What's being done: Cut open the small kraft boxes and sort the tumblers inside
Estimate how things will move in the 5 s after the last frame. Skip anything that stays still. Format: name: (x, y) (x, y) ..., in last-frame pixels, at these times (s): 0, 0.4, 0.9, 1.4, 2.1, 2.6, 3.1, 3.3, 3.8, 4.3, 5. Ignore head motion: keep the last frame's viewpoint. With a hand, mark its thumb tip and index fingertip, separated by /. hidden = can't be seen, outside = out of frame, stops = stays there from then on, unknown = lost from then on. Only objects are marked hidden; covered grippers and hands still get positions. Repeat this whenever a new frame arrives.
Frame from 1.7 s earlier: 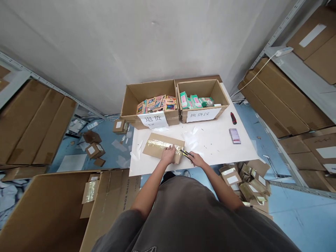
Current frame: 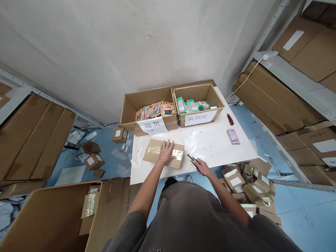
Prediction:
small taped kraft box: (163, 153) (164, 151) (163, 153) (163, 156) (178, 153) (164, 153) stops
black and yellow utility knife: (194, 161) (191, 161) (199, 156) (187, 153) (198, 157) (186, 144) (186, 154) (188, 157) (191, 159) (190, 164) (188, 158)
left hand: (175, 158)/(174, 143) (176, 154)/(175, 142) (177, 153)/(175, 143) (172, 149)/(164, 141) (175, 174)/(183, 157) (175, 168)/(174, 154) (174, 168)/(174, 150) stops
right hand: (194, 160)/(195, 165) (190, 162)/(189, 160) (198, 159)/(199, 155) (177, 155)/(182, 152) (192, 159)/(197, 156) (181, 148)/(186, 144) (185, 156)/(184, 157) (186, 159)/(188, 161) stops

